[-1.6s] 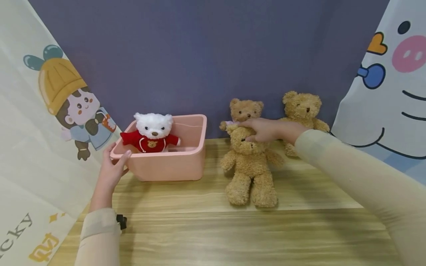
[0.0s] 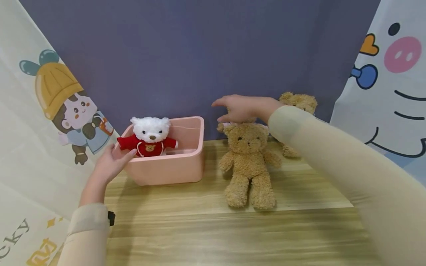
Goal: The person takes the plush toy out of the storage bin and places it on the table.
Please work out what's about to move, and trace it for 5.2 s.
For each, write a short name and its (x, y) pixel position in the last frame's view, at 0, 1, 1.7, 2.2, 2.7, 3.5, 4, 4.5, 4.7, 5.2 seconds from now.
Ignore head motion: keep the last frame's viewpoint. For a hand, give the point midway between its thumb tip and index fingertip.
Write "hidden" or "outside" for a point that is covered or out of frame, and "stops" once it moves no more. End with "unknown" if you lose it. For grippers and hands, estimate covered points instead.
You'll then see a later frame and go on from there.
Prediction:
white teddy bear in red hoodie: (150, 146) (150, 146) (150, 146) (149, 148) (148, 150) (147, 151) (148, 150) (148, 150) (150, 149) (158, 143)
right hand: (215, 113) (178, 118) (149, 123) (143, 135) (145, 147) (141, 150) (143, 150) (140, 143) (142, 138) (152, 126)

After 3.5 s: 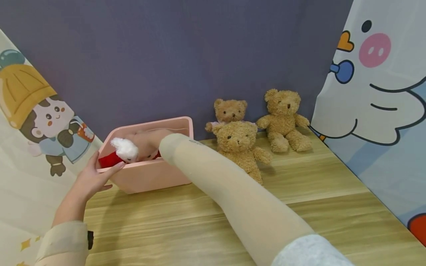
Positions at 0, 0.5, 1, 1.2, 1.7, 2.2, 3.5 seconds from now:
white teddy bear in red hoodie: (132, 155) (133, 155) (133, 155) (135, 153) (145, 146) (152, 134) (222, 87)
right hand: (127, 155) (128, 155) (124, 148) (126, 142) (136, 129) (148, 109) (246, 60)

